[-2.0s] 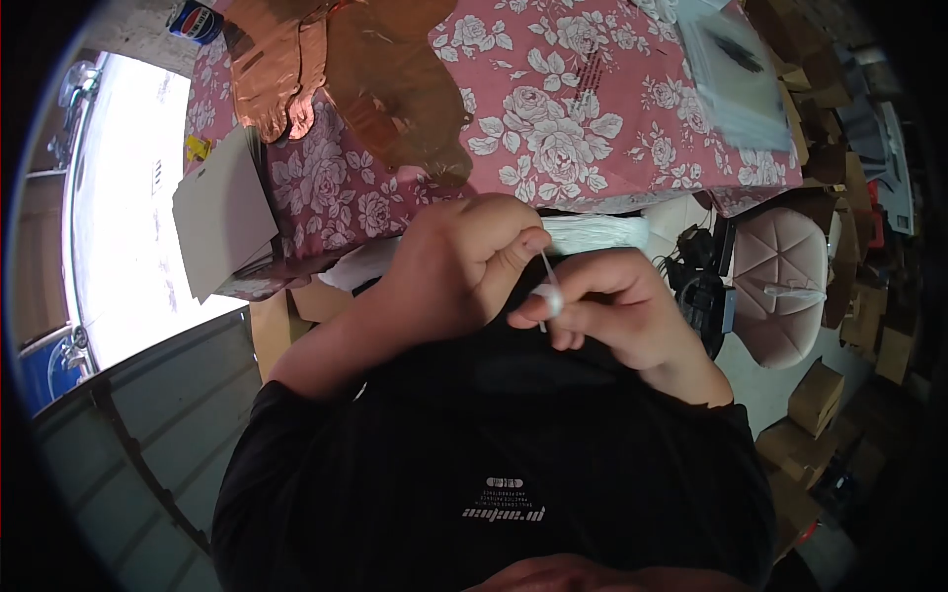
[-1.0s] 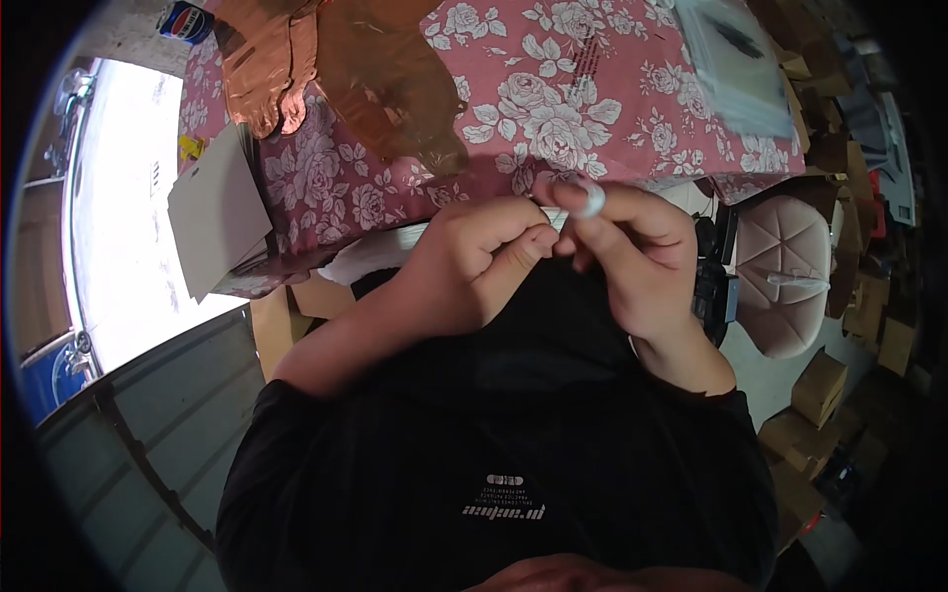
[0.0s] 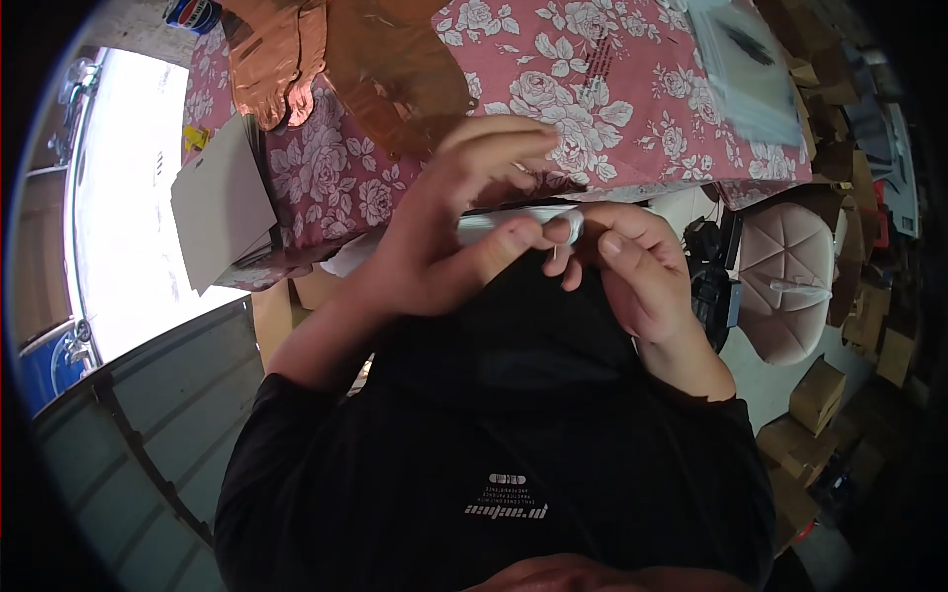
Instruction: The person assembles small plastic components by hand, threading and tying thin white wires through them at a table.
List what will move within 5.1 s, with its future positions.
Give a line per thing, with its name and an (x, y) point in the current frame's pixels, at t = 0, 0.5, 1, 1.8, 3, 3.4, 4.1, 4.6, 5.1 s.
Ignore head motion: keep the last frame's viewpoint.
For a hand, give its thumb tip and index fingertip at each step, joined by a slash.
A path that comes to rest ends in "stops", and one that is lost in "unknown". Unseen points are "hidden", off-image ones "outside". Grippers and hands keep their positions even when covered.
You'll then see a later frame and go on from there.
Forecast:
thin white string: (573, 225) (561, 269) (603, 234) hidden hidden hidden hidden hidden hidden
left hand: (528, 225)/(546, 154) (544, 290)/(549, 259) (585, 240)/(584, 229) outside (581, 381)/(614, 364) (578, 393)/(625, 370) (576, 263)/(586, 241) (560, 246)/(563, 233) (562, 234)/(560, 230)
right hand: (611, 236)/(554, 226) (609, 251)/(557, 274) (633, 251)/(614, 226) (624, 256)/(623, 266) (604, 241)/(607, 245) (602, 240)/(605, 244) (600, 242)/(606, 241) (615, 244)/(624, 238) (604, 248)/(609, 240)

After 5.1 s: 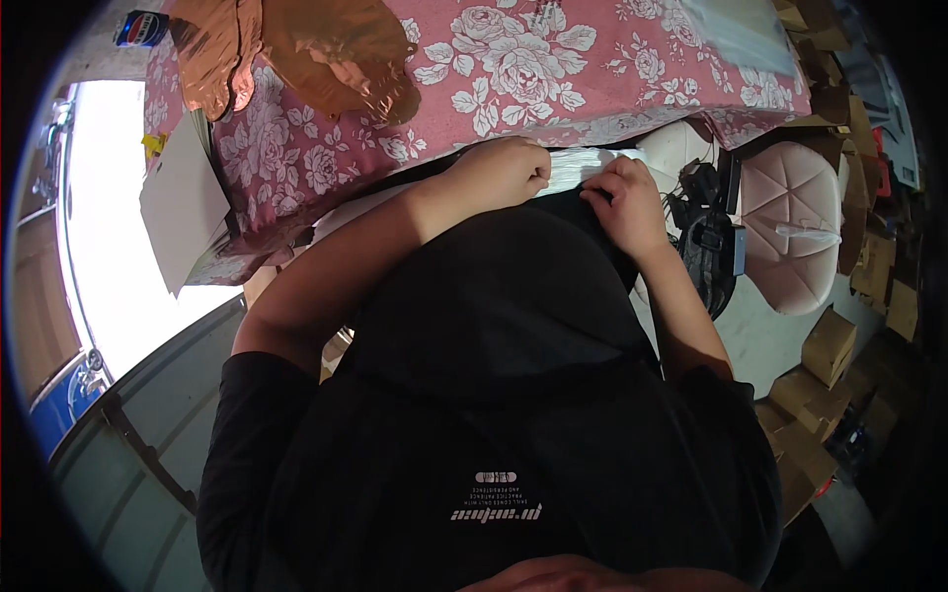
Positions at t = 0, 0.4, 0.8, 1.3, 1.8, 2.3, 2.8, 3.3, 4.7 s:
thin white string: hidden hidden hidden (580, 185) (590, 182) (584, 181) (551, 195) (573, 201) (523, 176)
left hand: (540, 181)/(538, 178) (538, 182)/(538, 177) (556, 187)/(558, 176) (563, 183)/(562, 177) (567, 186)/(564, 181) (570, 177)/(566, 173) (490, 217)/(490, 210) (542, 274)/(558, 160) (294, 133)/(292, 101)
right hand: (589, 194)/(594, 184) (596, 194)/(597, 186) (603, 187)/(607, 179) (601, 182)/(606, 174) (607, 180)/(612, 171) (603, 179)/(607, 164) (612, 198)/(616, 178) (594, 219)/(591, 216) (644, 230)/(642, 227)

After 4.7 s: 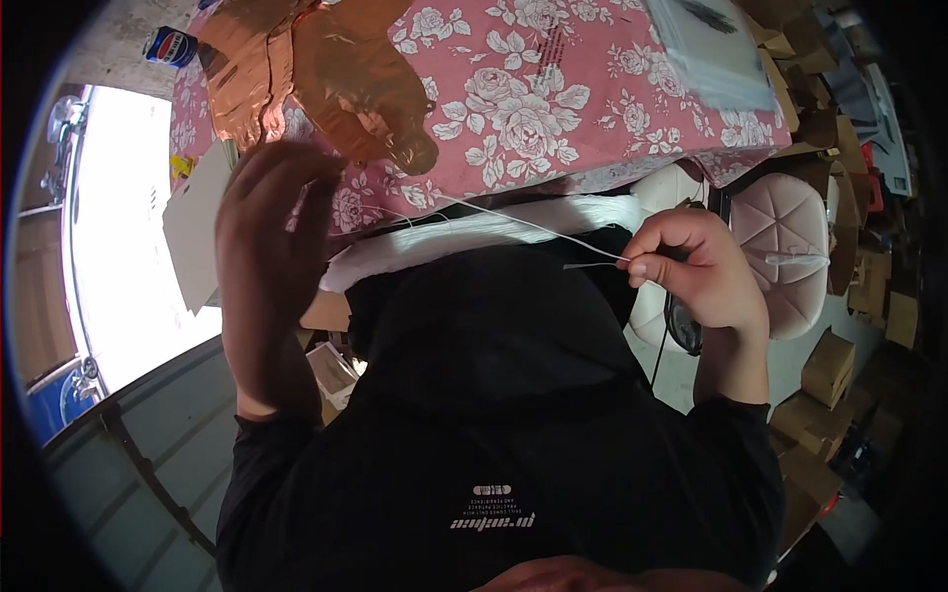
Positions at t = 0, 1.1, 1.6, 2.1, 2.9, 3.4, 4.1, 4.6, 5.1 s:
thin white string: (526, 223) (585, 214) (582, 216) (545, 256) (529, 259) (539, 323) (516, 261) (581, 269) (573, 163)
left hand: (334, 178)/(335, 150) (562, 239)/(582, 197) (535, 203)/(535, 202) (523, 227)/(529, 223) (519, 243)/(519, 233) (496, 219)/(495, 212) (504, 228)/(507, 207) (522, 216)/(513, 208) (527, 241)/(527, 229)
right hand: (629, 267)/(627, 265) (601, 225)/(586, 233) (614, 243)/(587, 242) (552, 279)/(543, 280) (540, 266)/(539, 272) (537, 360)/(536, 352) (534, 280)/(524, 276) (574, 293)/(554, 282) (571, 185)/(559, 179)

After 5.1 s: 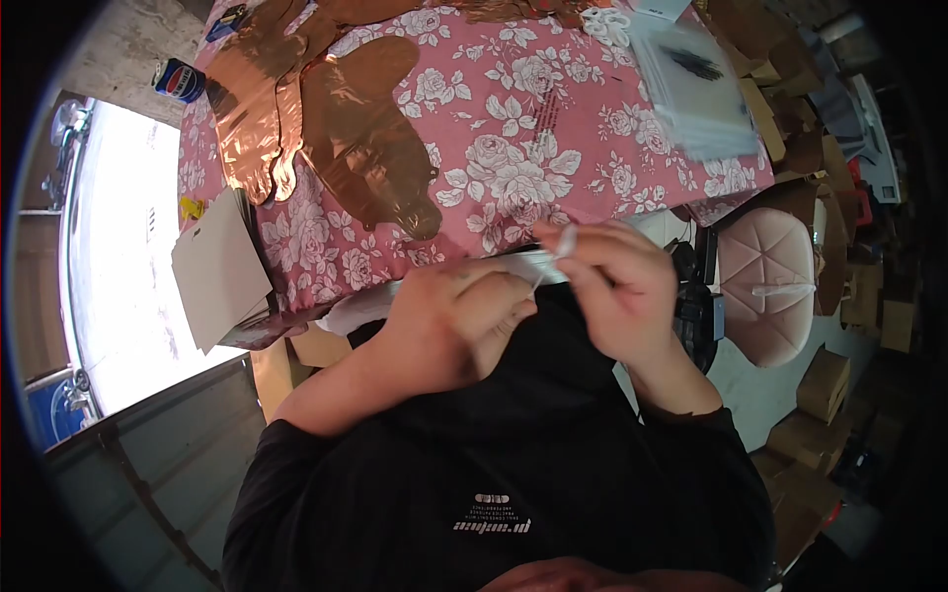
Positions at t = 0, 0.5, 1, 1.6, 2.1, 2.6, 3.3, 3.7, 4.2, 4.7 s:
thin white string: (564, 241) (530, 258) (521, 306) (608, 261) (553, 242) (528, 302) (571, 239) (563, 232) (531, 276) (523, 291)
left hand: (523, 309)/(524, 301) (511, 305)/(509, 292) (508, 286)/(508, 282) (527, 309)/(522, 301) (524, 297)/(524, 293) (519, 287)/(517, 279) (530, 306)/(530, 297) (524, 299)/(524, 291) (515, 286)/(514, 280) (513, 272)/(512, 286)
right hand: (562, 261)/(552, 255) (541, 268)/(530, 257) (536, 308)/(524, 305) (605, 270)/(583, 262) (563, 249)/(551, 247) (540, 318)/(530, 320) (562, 256)/(552, 242) (557, 247)/(549, 232) (537, 290)/(528, 283) (527, 301)/(518, 301)

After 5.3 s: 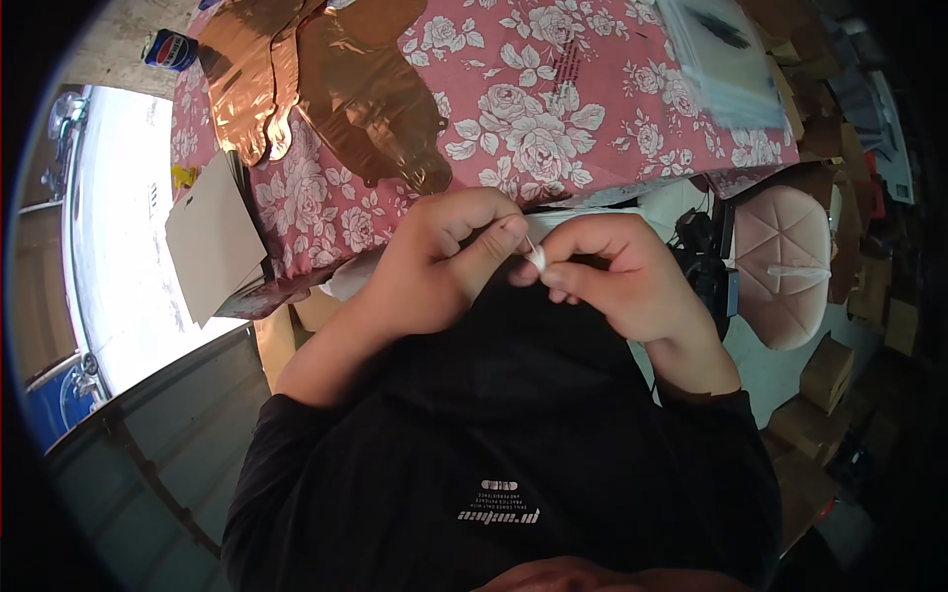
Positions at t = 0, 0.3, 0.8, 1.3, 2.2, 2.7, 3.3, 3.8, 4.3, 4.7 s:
thin white string: (538, 259) (590, 179) (565, 208) (534, 228) (544, 293) (630, 49) hidden hidden hidden hidden
thin white string: hidden hidden hidden hidden hidden hidden hidden (591, 246) (612, 247) (577, 262)
left hand: (519, 227)/(522, 248) (540, 245)/(537, 260) (550, 242)/(557, 253) (506, 215)/(516, 225) (534, 308)/(531, 282) (621, 39)/(600, 54) (594, 81)/(571, 59) (577, 261)/(579, 244) (612, 262)/(612, 244) (511, 273)/(523, 279)
right hand: (546, 278)/(530, 273) (583, 199)/(558, 180) (571, 230)/(542, 212) (553, 232)/(551, 230) (553, 293)/(545, 299) (671, 220)/(654, 221) (636, 239)/(630, 245) (616, 245)/(617, 238) (627, 250)/(631, 249) (629, 265)/(622, 261)

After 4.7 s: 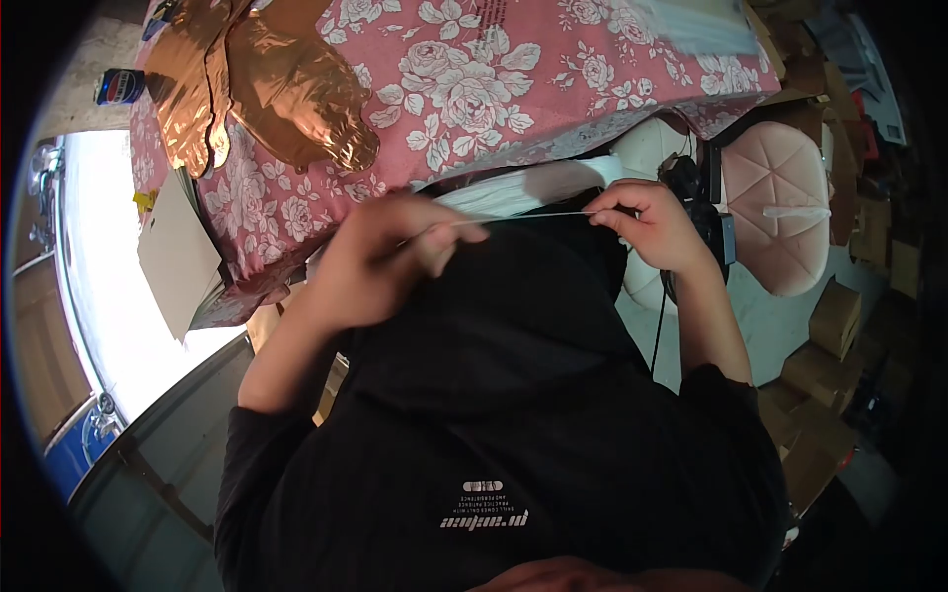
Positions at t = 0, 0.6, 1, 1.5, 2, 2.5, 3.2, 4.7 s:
thin white string: (533, 216) (542, 215) (479, 183) (434, 182) (524, 178) (508, 165) (585, 162) (551, 179)
left hand: (449, 237)/(465, 242) (504, 237)/(517, 204) (240, 172)/(222, 138) (290, 190)/(311, 178) (518, 209)/(524, 174) (393, 100)/(392, 103) (422, 200)/(433, 187) (473, 239)/(464, 229)
right hand: (599, 215)/(591, 211) (562, 220)/(554, 214) (604, 208)/(597, 209) (580, 209)/(576, 211) (536, 189)/(529, 192) (576, 226)/(554, 227) (695, 207)/(667, 185) (527, 209)/(503, 199)

